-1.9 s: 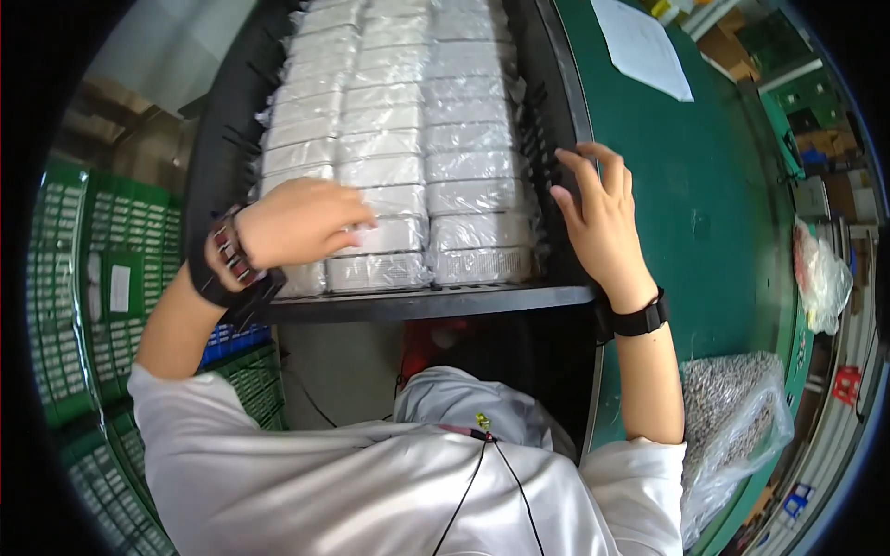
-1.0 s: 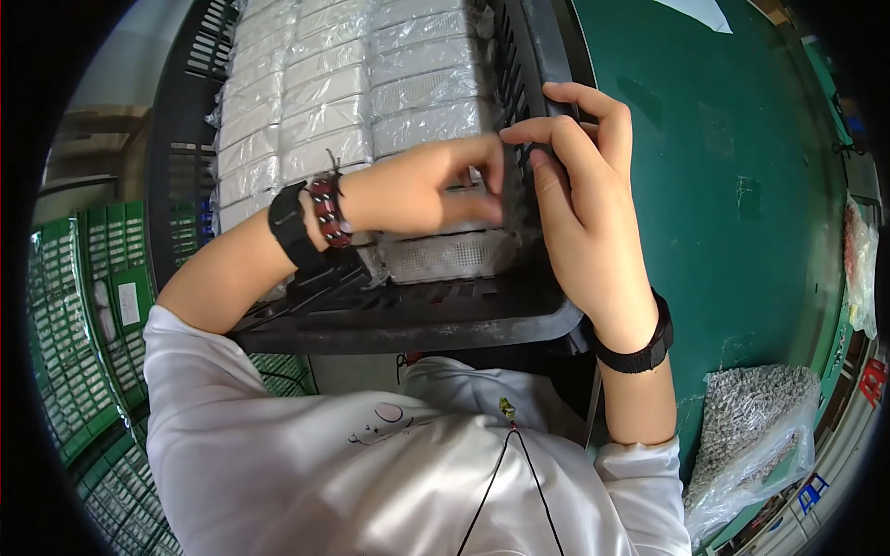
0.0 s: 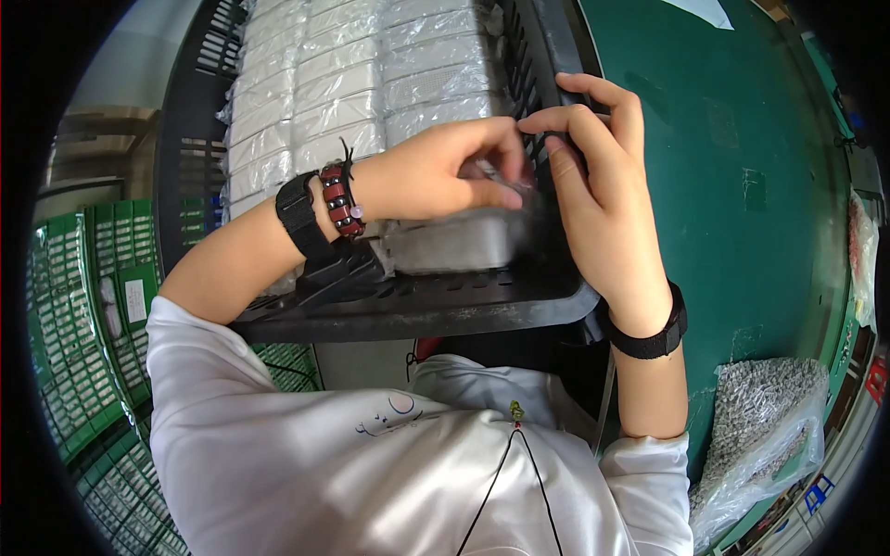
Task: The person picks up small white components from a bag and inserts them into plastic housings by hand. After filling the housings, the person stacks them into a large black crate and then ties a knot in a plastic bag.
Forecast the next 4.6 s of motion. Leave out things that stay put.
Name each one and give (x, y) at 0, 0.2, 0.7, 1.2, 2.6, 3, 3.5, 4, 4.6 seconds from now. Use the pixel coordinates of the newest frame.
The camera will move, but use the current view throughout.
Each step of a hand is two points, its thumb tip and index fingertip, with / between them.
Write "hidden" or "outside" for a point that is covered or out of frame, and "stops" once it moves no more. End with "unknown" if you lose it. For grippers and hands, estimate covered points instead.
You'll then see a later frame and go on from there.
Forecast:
bunch of clear plastic bags: hidden hidden hidden hidden (259, 176) (261, 197) (264, 143) (224, 165) (257, 153)
left hand: (507, 210)/(505, 181) (404, 236)/(416, 206) (199, 128)/(210, 120) (259, 151)/(275, 138) (207, 101)/(232, 98) (268, 139)/(282, 102) (182, 107)/(202, 92) (190, 133)/(194, 127) (243, 112)/(227, 73)
right hand: (562, 144)/(535, 128) (577, 146)/(555, 122) (416, 223)/(413, 192) (436, 235)/(434, 228) (414, 152)/(415, 141) (405, 58)/(398, 61) (292, 32)/(292, 8) (414, 117)/(410, 101) outside

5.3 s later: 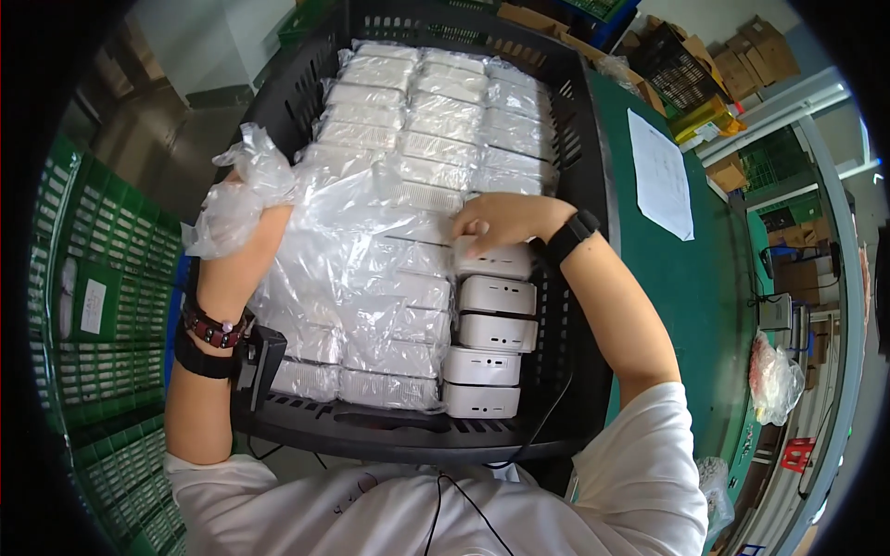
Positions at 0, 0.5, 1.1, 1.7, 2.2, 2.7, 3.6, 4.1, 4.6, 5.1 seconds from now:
bunch of clear plastic bags: (313, 229) (328, 232) (351, 262) (374, 291) (384, 296) (385, 294) (387, 289) (393, 309) (402, 303) (396, 325)
white plastic housing: hidden hidden hidden hidden (507, 139) (502, 148) (438, 113) (433, 123) (433, 123) (413, 136)
left hand: (282, 197)/(282, 178) (304, 209)/(298, 188) (330, 244)/(328, 208) (360, 255)/(355, 199) (350, 279)/(353, 259) (348, 274)/(350, 263) (353, 289)/(360, 253) (358, 299)/(373, 259) (396, 283)/(378, 189) (372, 329)/(382, 282)
right hand: (471, 241)/(470, 236) (473, 200)/(477, 184) (509, 167)/(512, 161) (430, 106)/(409, 85) (489, 156)/(480, 142) (479, 161)/(482, 137) (532, 124)/(540, 118) (540, 91)/(539, 99) (330, 297)/(314, 279) (432, 151)/(456, 136)

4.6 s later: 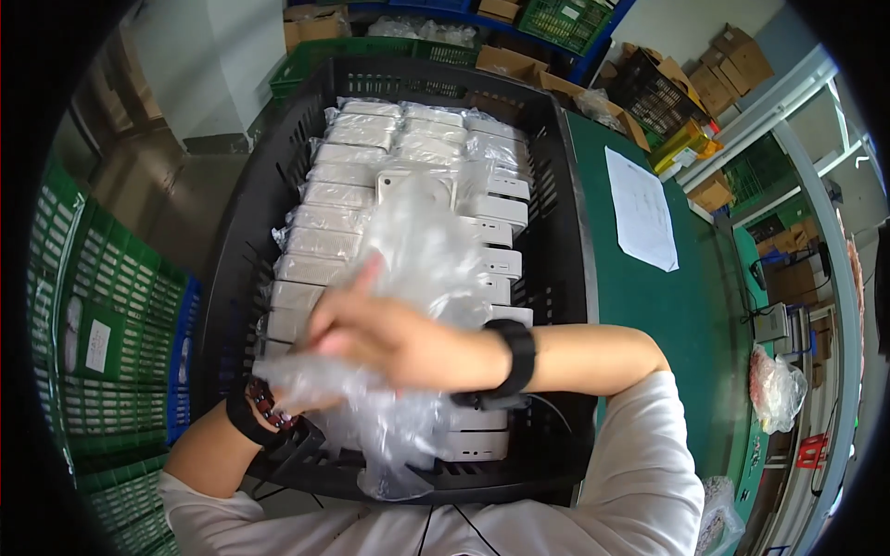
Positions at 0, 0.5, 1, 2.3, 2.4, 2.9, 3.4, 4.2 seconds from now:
bunch of clear plastic bags: (389, 361) (389, 378) (383, 379) (386, 363) (375, 366) (401, 371) stops
left hand: (385, 342)/(364, 261) (367, 382)/(374, 339) (364, 387)/(378, 335) (368, 353)/(376, 308) (366, 361)/(369, 312) (373, 372)/(369, 363) (368, 374)/(362, 372) (378, 381)/(369, 381)
right hand: (326, 358)/(311, 342) (419, 209)/(441, 192) (474, 171)/(476, 151) (471, 106)/(468, 102) (471, 133)/(473, 128) (487, 131)/(491, 125) (497, 117)/(504, 115) (477, 128)/(484, 124)

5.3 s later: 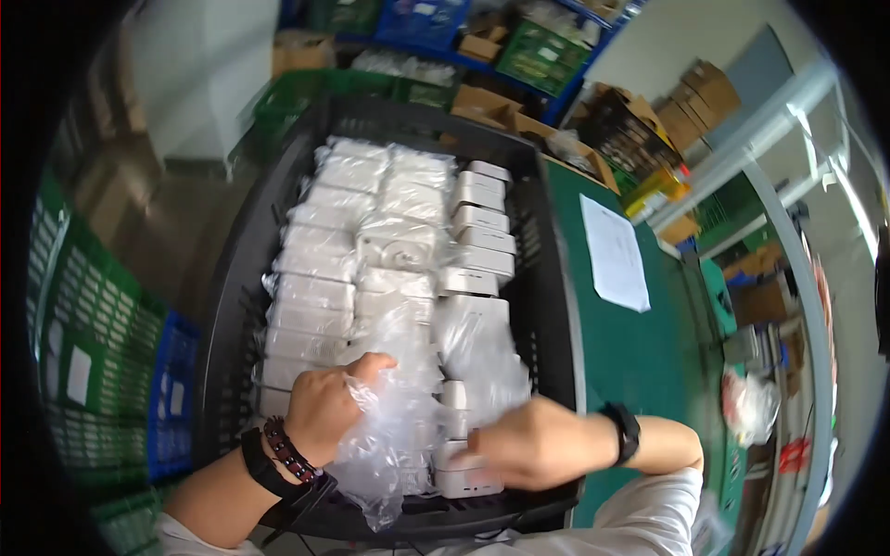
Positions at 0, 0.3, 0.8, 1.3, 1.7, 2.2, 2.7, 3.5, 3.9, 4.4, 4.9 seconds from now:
bunch of clear plastic bags: (387, 417) (355, 363) outside (640, 503) (632, 492) (651, 488) (639, 516) (652, 503) (627, 502) (668, 504) (679, 486)
left hand: (371, 389)/(377, 377) (320, 340)/(326, 324) (601, 540)/(623, 504) (667, 495)/(662, 486) (654, 503)/(669, 462) (667, 456)/(662, 444) (678, 470)/(681, 449) (675, 459)/(673, 459) (662, 423)/(664, 431) (681, 492)/(679, 488) (687, 502)/(701, 499)
right hand: (485, 466)/(462, 451) outside/(673, 535) outside/(687, 551) (637, 497)/(658, 461) (657, 475)/(652, 457) (652, 473)/(650, 461) (618, 526)/(640, 496) (645, 506)/(671, 478) (613, 509)/(625, 482) (667, 494)/(689, 451) (685, 464)/(685, 436)

